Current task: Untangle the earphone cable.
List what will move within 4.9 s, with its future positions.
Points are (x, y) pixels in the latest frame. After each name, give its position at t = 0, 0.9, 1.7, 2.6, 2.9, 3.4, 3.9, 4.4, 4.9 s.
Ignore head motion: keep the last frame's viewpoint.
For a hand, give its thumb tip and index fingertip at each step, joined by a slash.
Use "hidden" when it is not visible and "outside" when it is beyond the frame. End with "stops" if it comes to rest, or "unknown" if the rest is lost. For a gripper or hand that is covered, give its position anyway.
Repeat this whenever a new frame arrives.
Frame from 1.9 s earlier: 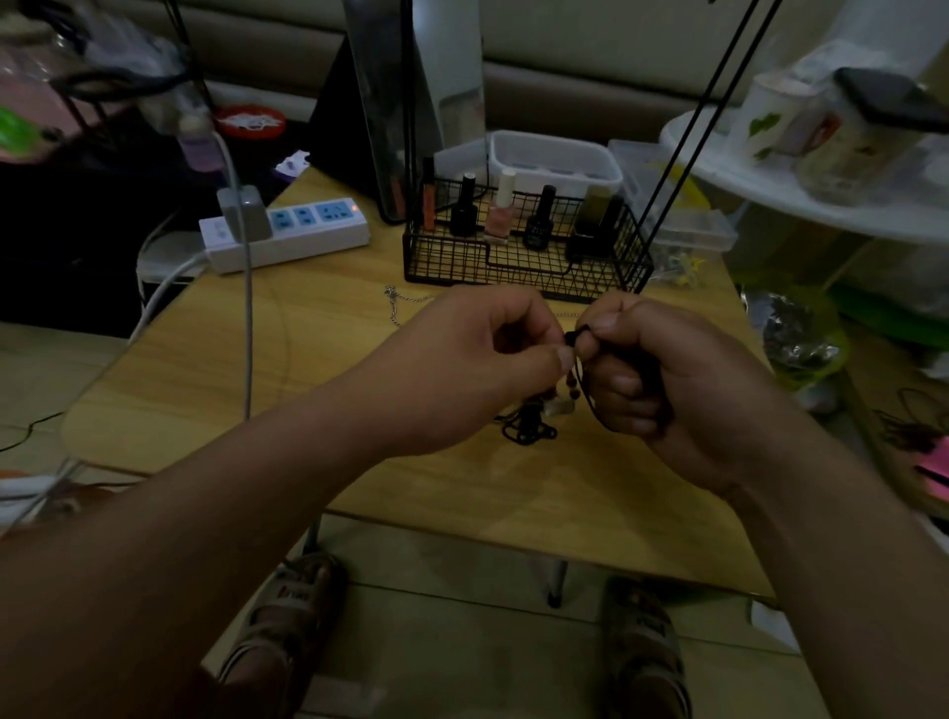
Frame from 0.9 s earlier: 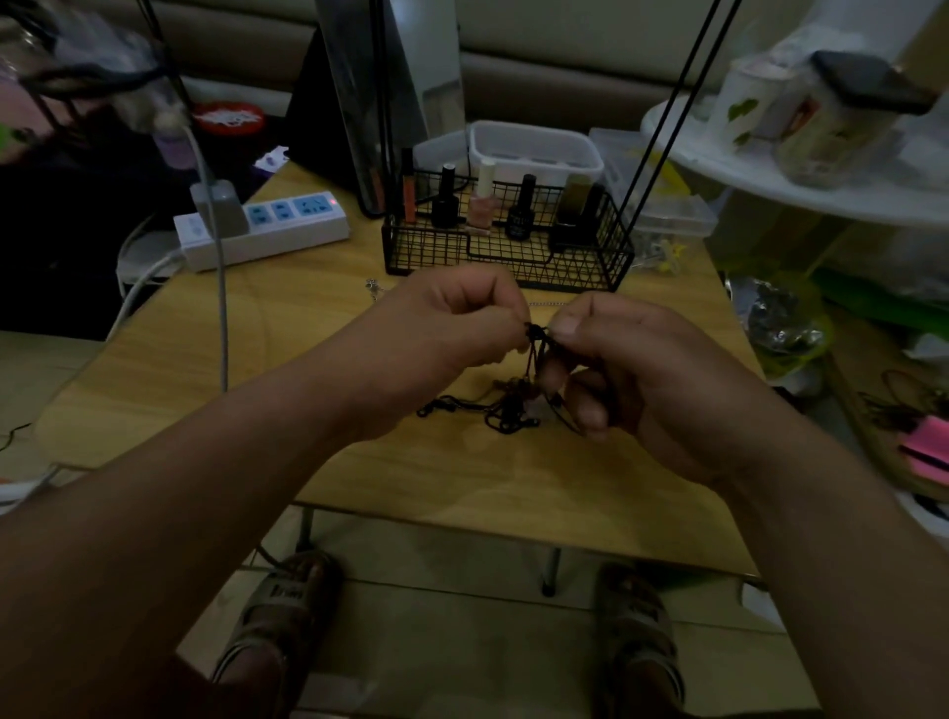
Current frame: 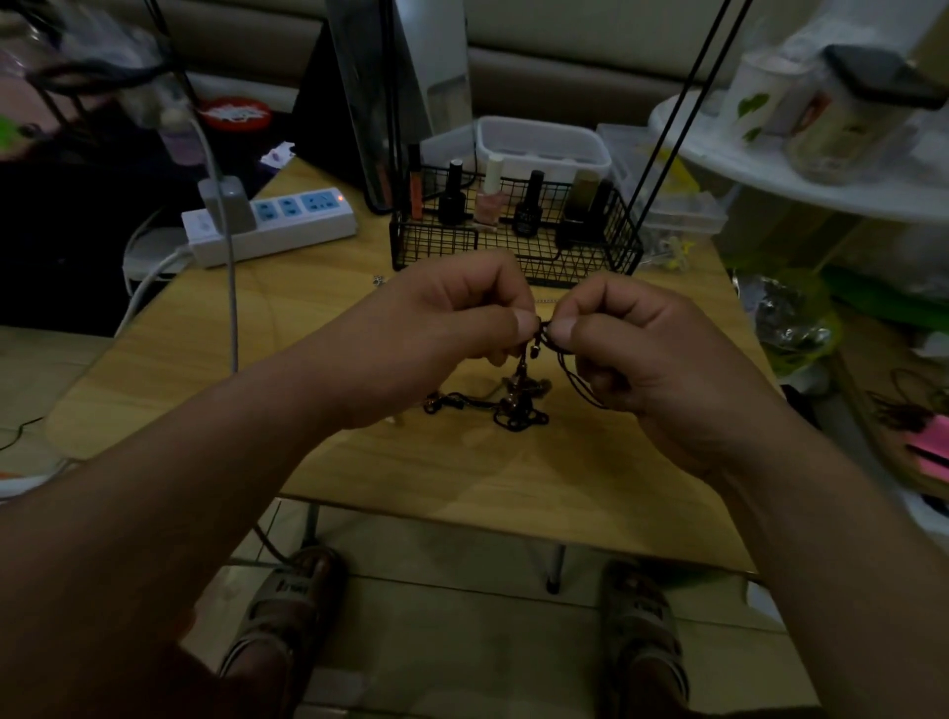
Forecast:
tangled black cord with beads and pendant: (540, 350) (541, 354) (535, 342) (539, 329) (543, 339) (536, 353) (543, 341) (553, 340) (545, 336)
left hand: (523, 323)/(518, 334) (532, 333)/(529, 338) (522, 314)/(522, 328) (523, 303)/(522, 315) (529, 317)/(527, 322) (526, 342)/(525, 342) (529, 326)/(531, 328) (535, 334)/(531, 333) (536, 315)/(525, 333)
right hand: (554, 332)/(564, 340) (557, 339)/(553, 346) (551, 336)/(548, 334) (560, 320)/(552, 319) (562, 323)/(549, 331) (546, 339)/(549, 351) (565, 320)/(565, 335) (570, 319)/(569, 332) (561, 332)/(562, 342)

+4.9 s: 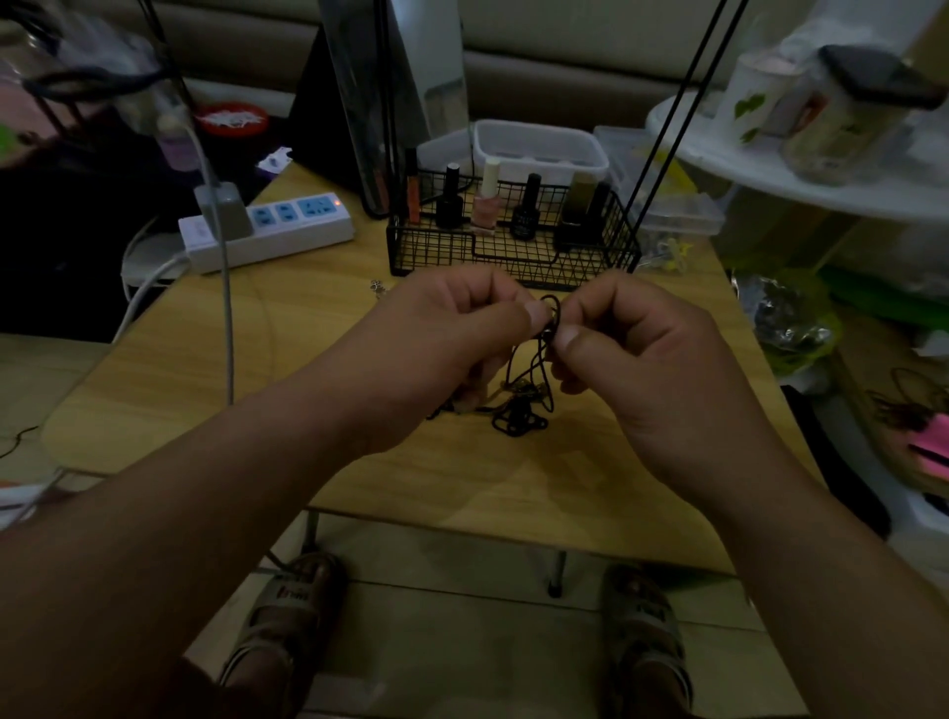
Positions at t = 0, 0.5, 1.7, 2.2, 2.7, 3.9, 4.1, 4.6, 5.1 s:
tangled black cord with beads and pendant: (543, 341) (544, 369) (536, 341) (539, 347) (539, 350) (545, 331) (549, 328) (551, 342) (545, 335)
left hand: (533, 320)/(522, 338) (538, 346)/(527, 360) (515, 329)/(528, 353) (526, 337)/(528, 364) (523, 334)/(527, 337) (518, 323)/(513, 307) (522, 315)/(513, 310) (535, 336)/(538, 340) (526, 318)/(528, 337)
right hand: (558, 337)/(559, 347) (557, 327)/(547, 339) (551, 343)/(557, 330) (546, 346)/(550, 342) (553, 342)/(560, 348) (575, 300)/(562, 323) (576, 301)/(561, 326) (561, 319)/(557, 337) (566, 312)/(567, 319)

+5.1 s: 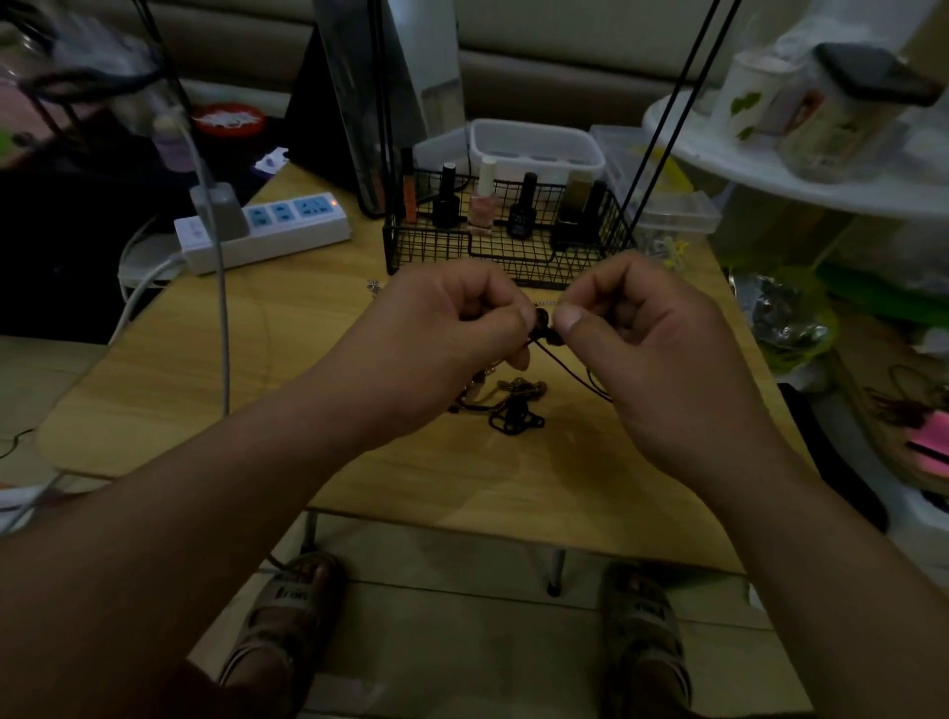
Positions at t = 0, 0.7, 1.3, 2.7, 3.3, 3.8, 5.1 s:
left hand: (522, 317)/(524, 335) (510, 300)/(513, 318) (512, 339)/(523, 321) (528, 333)/(523, 344) (529, 321)/(536, 343) (543, 337)/(535, 339) (536, 315)/(526, 318)
right hand: (562, 310)/(563, 317) (587, 305)/(580, 306) (578, 323)/(575, 304) (573, 299)/(586, 303) (561, 323)/(559, 321) (580, 321)/(562, 328) (571, 310)/(557, 325)

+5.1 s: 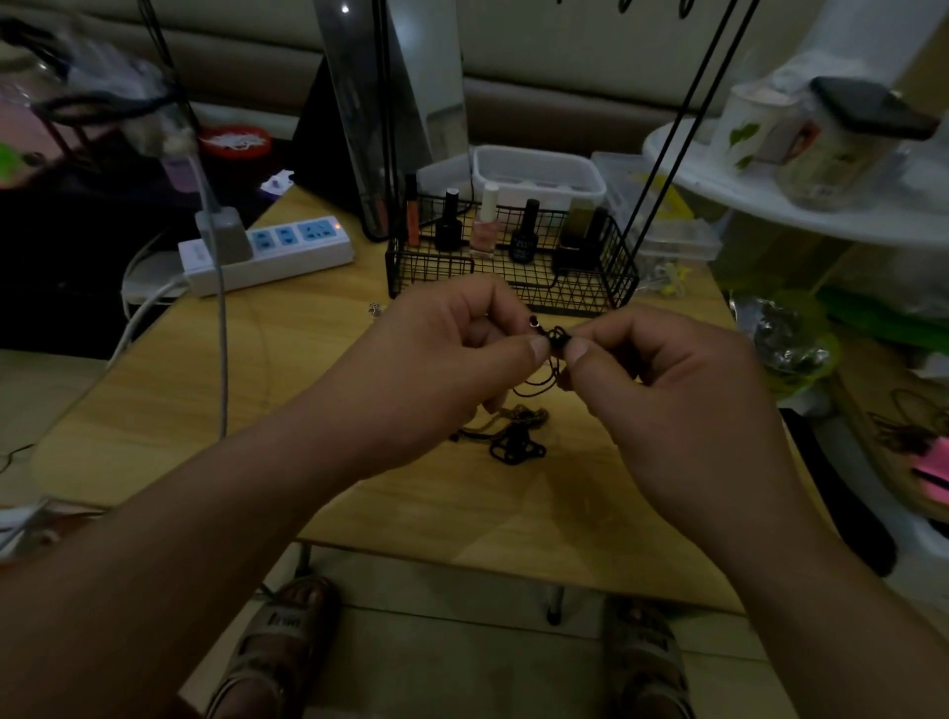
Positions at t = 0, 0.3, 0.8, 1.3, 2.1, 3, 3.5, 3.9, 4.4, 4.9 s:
tangled black cord with beads and pendant: (552, 351) (546, 362) (554, 372) (532, 357) (499, 365) (519, 354) (532, 390) (519, 391) (521, 403) (517, 406)
left hand: (538, 347)/(528, 350) (549, 373)/(546, 353) (546, 368)/(542, 343) (515, 311)/(532, 335) (483, 295)/(520, 241) (492, 331)/(528, 316) (524, 349)/(548, 319) (523, 344)/(545, 302) (483, 374)/(520, 345) (499, 379)/(518, 398)
right hand: (573, 344)/(559, 359) (564, 354)/(560, 374) (567, 352)/(564, 370) (575, 355)/(564, 370) (558, 394)/(551, 415) (632, 288)/(623, 325) (605, 310)/(589, 317) (523, 406)/(520, 403) (551, 388)/(536, 375) (549, 383)/(543, 379)

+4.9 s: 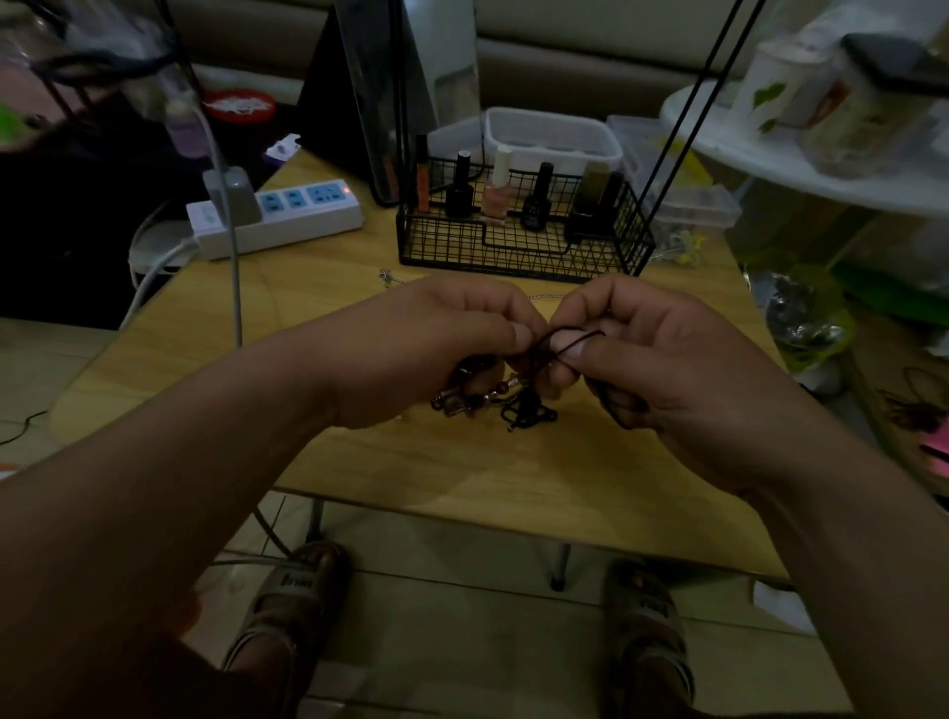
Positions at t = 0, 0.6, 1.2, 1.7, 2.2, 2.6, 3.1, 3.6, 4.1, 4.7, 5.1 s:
tangled black cord with beads and pendant: (531, 366) (539, 381) (570, 376) (572, 342) (589, 363) (591, 359) (581, 341) (575, 330) (599, 335) (589, 316) (585, 308)
left hand: (514, 339)/(532, 360) (537, 349)/(542, 371) (525, 393)/(542, 408) (540, 368)/(547, 366) (547, 361)/(549, 371) (588, 391)/(558, 381) (531, 345)/(513, 357) (465, 245)/(465, 261) (465, 239)/(453, 247) (531, 277)/(531, 298) (568, 313)/(557, 283)
right hand: (565, 342)/(559, 338) (568, 356)/(572, 353) (578, 327)/(579, 359) (593, 306)/(602, 312) (603, 355)/(604, 358) (605, 351)/(599, 357) (601, 333)/(582, 350) (586, 354)/(586, 354) (647, 345)/(583, 306) (608, 341)/(592, 300) (601, 317)/(611, 293)

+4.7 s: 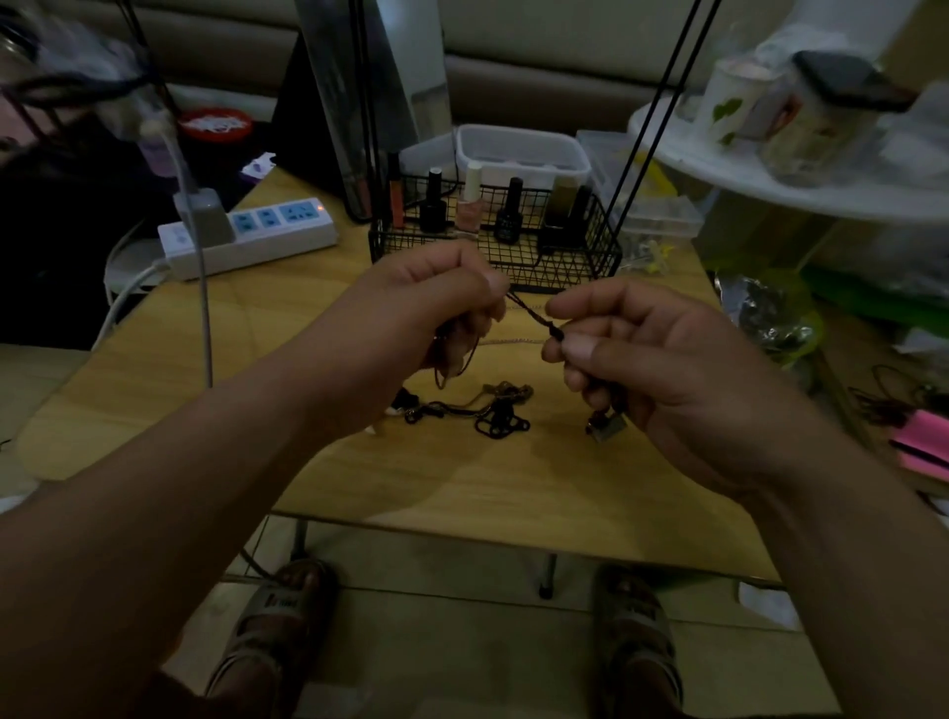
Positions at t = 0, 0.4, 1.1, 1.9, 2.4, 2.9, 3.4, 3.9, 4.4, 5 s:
tangled black cord with beads and pendant: (552, 329) (547, 322) (540, 339) (543, 349) (538, 365) (534, 376) (528, 373) (522, 392) (533, 371) (531, 371)
left hand: (495, 292)/(494, 313) (530, 327)/(519, 299) (519, 325)/(521, 340) (537, 337)/(534, 342) (525, 340)/(526, 353) (528, 362)/(522, 369) (526, 335)/(526, 353) (529, 360)/(522, 369) (517, 332)/(509, 347) (524, 338)/(510, 349)
right hand: (571, 353)/(554, 313) (562, 330)/(570, 307) (562, 342)/(567, 320) (556, 335)/(554, 344) (547, 339)/(540, 346) (543, 362)/(542, 368) (561, 331)/(545, 340) (541, 364)/(536, 356) (573, 339)/(567, 342) (560, 322)/(559, 332)

